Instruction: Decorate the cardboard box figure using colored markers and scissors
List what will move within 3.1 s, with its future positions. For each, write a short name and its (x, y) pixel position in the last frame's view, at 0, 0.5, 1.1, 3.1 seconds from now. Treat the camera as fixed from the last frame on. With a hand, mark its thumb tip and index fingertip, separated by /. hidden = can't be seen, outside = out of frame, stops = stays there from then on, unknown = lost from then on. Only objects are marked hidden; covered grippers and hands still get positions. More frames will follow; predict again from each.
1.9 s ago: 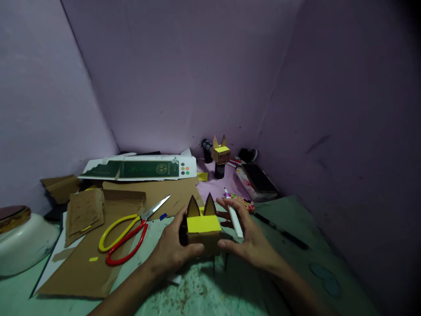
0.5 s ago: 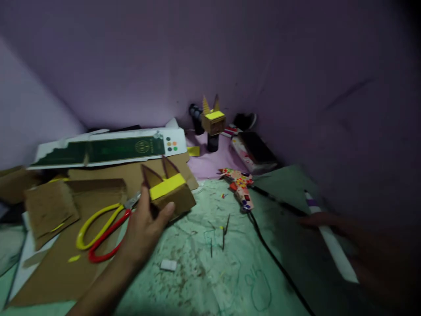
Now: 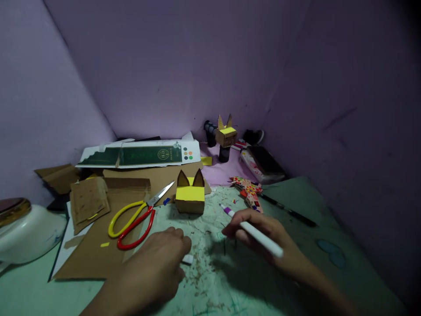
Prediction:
white marker with purple band: (254, 233) (254, 222) (248, 228) hidden
small white marker cap: (187, 259) (206, 237) (211, 236) hidden
left hand: (177, 262)/(183, 265) (207, 241)/(209, 248) (216, 237)/(223, 243) unknown
right hand: (235, 230)/(230, 228) (247, 215)/(234, 220) (242, 229)/(230, 228) unknown

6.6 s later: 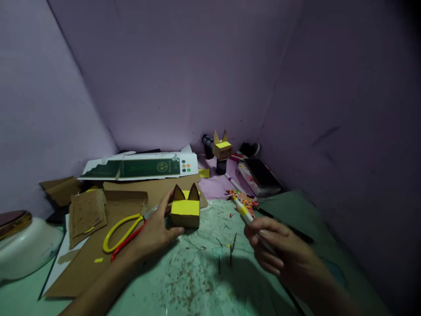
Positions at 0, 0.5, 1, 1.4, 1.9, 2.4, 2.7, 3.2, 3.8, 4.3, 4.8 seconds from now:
cardboard box figure with pointed ears and yellow top: (185, 212) (211, 254) (217, 263) (222, 263) (222, 263) (221, 264) stops
white marker with yellow band: (254, 226) (277, 204) (245, 218) (243, 234) (243, 236) (239, 237) (238, 239) (237, 237) (237, 237) (233, 242) (244, 233)
left hand: (183, 225)/(174, 190) (208, 233)/(201, 206) (212, 258)/(210, 220) (218, 266)/(214, 223) (220, 264)/(213, 220) (218, 262)/(209, 220) (219, 263)/(211, 221) (219, 264)/(212, 222) stops
right hand: (259, 230)/(248, 224) (268, 211)/(264, 193) (228, 216)/(224, 213) (228, 230)/(221, 228) (226, 230)/(219, 233) (225, 231)/(217, 235) (224, 233)/(218, 236) (225, 234)/(217, 237) (225, 234)/(217, 236) (223, 237)/(215, 240) (228, 232)/(220, 230)

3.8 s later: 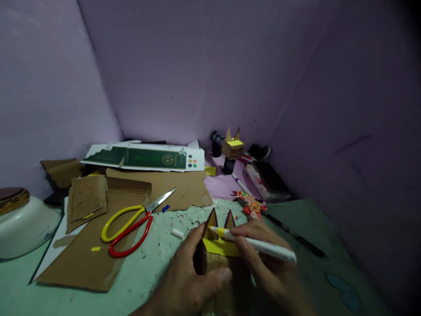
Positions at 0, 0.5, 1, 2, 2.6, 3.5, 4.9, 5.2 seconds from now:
white marker with yellow band: (254, 244) (248, 248) (262, 240) (260, 243) (260, 245) (264, 244) (257, 250) (251, 252)
right hand: (239, 238)/(230, 240) (235, 241)/(227, 244) (241, 236)/(234, 233) (243, 236)/(235, 239) (245, 235)/(239, 246) (247, 236)/(239, 238) (242, 244)/(232, 247) (237, 245)/(229, 250)

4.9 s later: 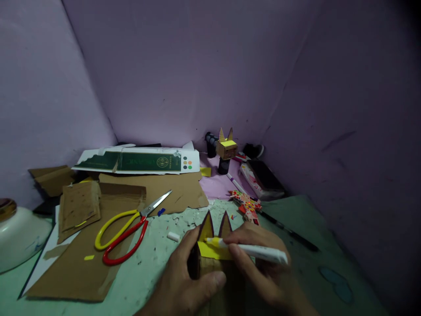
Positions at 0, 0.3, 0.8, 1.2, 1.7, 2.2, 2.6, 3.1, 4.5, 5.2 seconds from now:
white marker with yellow band: (249, 249) (243, 251) (256, 245) (252, 249) (258, 248) (254, 253) (255, 249) (258, 250) (251, 251) (252, 252)
right hand: (234, 244)/(225, 248) (230, 246)/(222, 251) (241, 238)/(232, 244) (238, 242)/(227, 245) (243, 243)/(232, 248) (242, 244)/(233, 251) (242, 244)/(230, 241) (244, 243)/(233, 243) (235, 247)/(227, 242) (236, 248)/(227, 245)

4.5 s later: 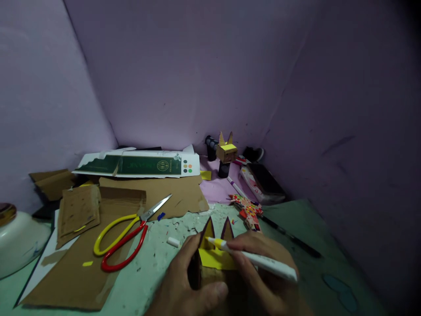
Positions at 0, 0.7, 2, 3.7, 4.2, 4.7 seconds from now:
white marker with yellow band: (253, 258) (254, 259) (256, 253) hidden hidden (284, 225)
left hand: (227, 285)/(221, 235) (227, 287)/(221, 234) (226, 287)/(220, 235) (227, 286)/(225, 236) (221, 275)/(218, 231) (221, 272)/(218, 229)

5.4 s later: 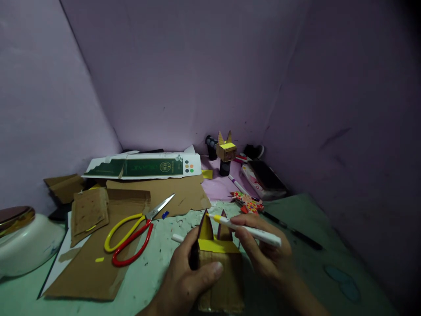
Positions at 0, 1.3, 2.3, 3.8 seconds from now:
white marker with yellow band: (247, 230) (250, 239) (259, 244) (264, 237)
left hand: (224, 265)/(219, 226) (223, 264)/(219, 227) (207, 245)/(216, 226) (220, 248)/(228, 221)
right hand: (236, 229)/(230, 226) (241, 235)/(236, 241) (254, 244)/(242, 234) (254, 235)/(246, 230)

